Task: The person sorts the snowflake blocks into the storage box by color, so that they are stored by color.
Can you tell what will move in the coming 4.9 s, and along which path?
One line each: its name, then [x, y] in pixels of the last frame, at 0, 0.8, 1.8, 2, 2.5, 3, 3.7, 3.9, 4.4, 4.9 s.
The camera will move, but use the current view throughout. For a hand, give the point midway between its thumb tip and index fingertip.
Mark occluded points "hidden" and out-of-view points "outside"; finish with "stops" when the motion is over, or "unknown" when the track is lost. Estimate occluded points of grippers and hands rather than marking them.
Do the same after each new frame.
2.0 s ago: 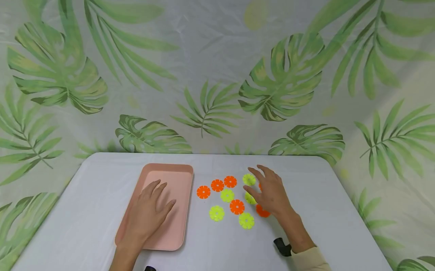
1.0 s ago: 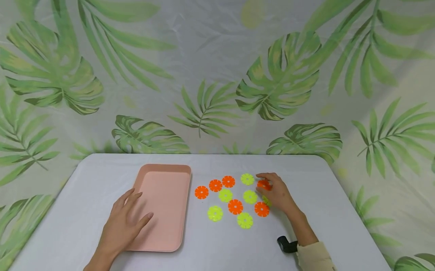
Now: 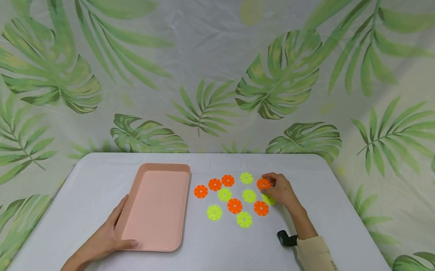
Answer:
orange snowflake block: [264, 184] [252, 178] [231, 175] [228, 175] [218, 175] [207, 177] [193, 177] [190, 177] [184, 177] [181, 176]
right hand: [264, 184] [253, 176] [235, 172] [231, 172] [221, 172] [210, 174] [196, 175] [195, 174] [188, 174] [184, 174]

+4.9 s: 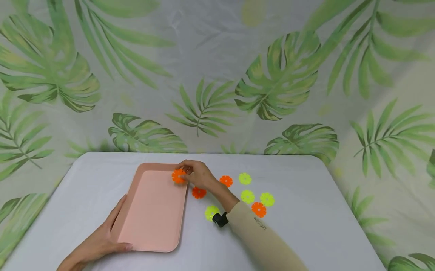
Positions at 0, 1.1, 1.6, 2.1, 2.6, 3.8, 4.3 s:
right hand: [182, 174] [183, 172] [183, 170] [188, 170] [197, 173] [202, 185] [200, 191]

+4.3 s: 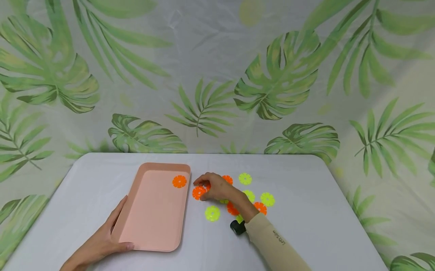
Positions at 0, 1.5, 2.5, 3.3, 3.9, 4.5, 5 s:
orange snowflake block: [199, 193] [195, 173] [180, 172] [173, 174] [169, 177] [164, 180] [165, 181]
right hand: [200, 192] [198, 170] [186, 170] [178, 172] [174, 175] [170, 175] [170, 174]

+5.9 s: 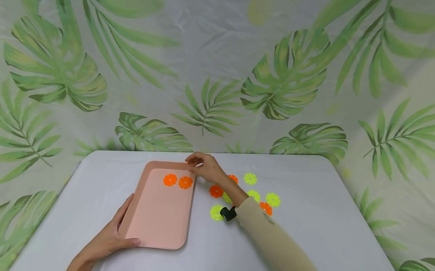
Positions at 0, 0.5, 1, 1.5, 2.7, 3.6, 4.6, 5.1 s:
orange snowflake block: [232, 179] [232, 179] [232, 179] [232, 179] [231, 180] [229, 182] [222, 179] [215, 174]
right hand: [191, 165] [207, 166] [219, 169] [226, 172] [233, 180] [232, 183] [225, 175] [218, 171]

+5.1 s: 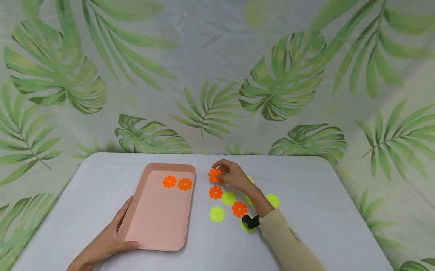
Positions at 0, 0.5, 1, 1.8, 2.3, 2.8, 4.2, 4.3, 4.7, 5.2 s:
orange snowflake block: [215, 175] [207, 172] [199, 171] [188, 174] [181, 175] [175, 177] [159, 183] [158, 182] [157, 180] [158, 178]
right hand: [218, 172] [210, 169] [202, 168] [191, 171] [185, 172] [179, 174] [165, 179] [164, 179] [163, 177] [163, 174]

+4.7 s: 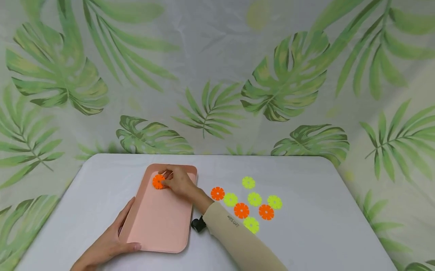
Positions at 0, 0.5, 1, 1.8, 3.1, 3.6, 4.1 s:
right hand: [164, 178] [164, 175] [166, 176] [173, 172] [208, 174] [213, 181] [218, 185]

